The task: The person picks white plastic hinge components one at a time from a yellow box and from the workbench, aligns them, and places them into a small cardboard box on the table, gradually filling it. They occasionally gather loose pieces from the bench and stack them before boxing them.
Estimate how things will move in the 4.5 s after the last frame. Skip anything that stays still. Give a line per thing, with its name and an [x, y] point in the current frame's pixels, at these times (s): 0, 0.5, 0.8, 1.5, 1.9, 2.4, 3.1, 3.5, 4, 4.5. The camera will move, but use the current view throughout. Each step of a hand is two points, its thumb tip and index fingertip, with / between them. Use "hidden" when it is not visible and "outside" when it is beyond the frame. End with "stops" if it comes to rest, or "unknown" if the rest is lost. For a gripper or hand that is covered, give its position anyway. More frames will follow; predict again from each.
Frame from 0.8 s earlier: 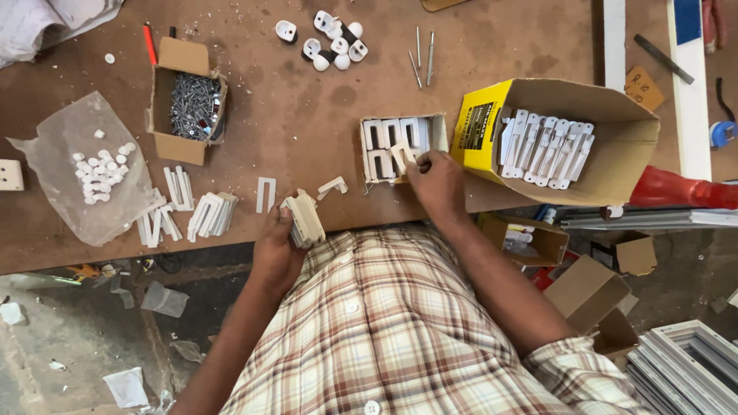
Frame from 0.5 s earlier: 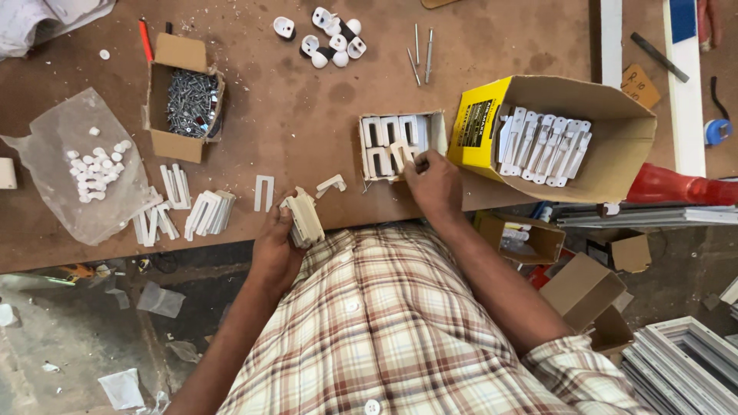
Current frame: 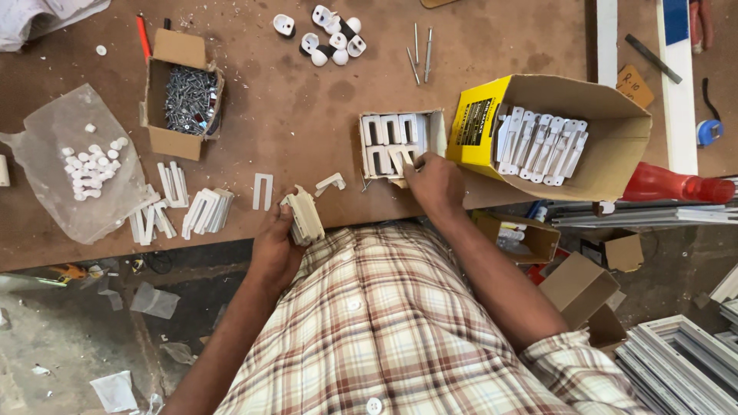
stack of white plastic hinge pieces: [303, 217] [296, 220] [287, 219] [280, 220] [254, 237] [257, 243] [226, 282] [215, 282] [239, 192] [260, 155]
left hand: [284, 205]/[295, 189] [276, 208]/[289, 192] [267, 209]/[278, 193] [258, 209]/[269, 192] [229, 228]/[242, 210] [237, 238]/[242, 221] [204, 278]/[210, 260] [197, 277]/[201, 259] [231, 178]/[214, 174] [265, 146]/[258, 153]
right hand: [406, 166]/[418, 166] [403, 166]/[410, 164] [401, 167]/[406, 163] [421, 143]/[415, 121] [419, 156]/[414, 143] [347, 216]/[347, 206] [318, 185]/[311, 176] [293, 188]/[285, 170] [246, 212]/[247, 189] [264, 167]/[273, 155]

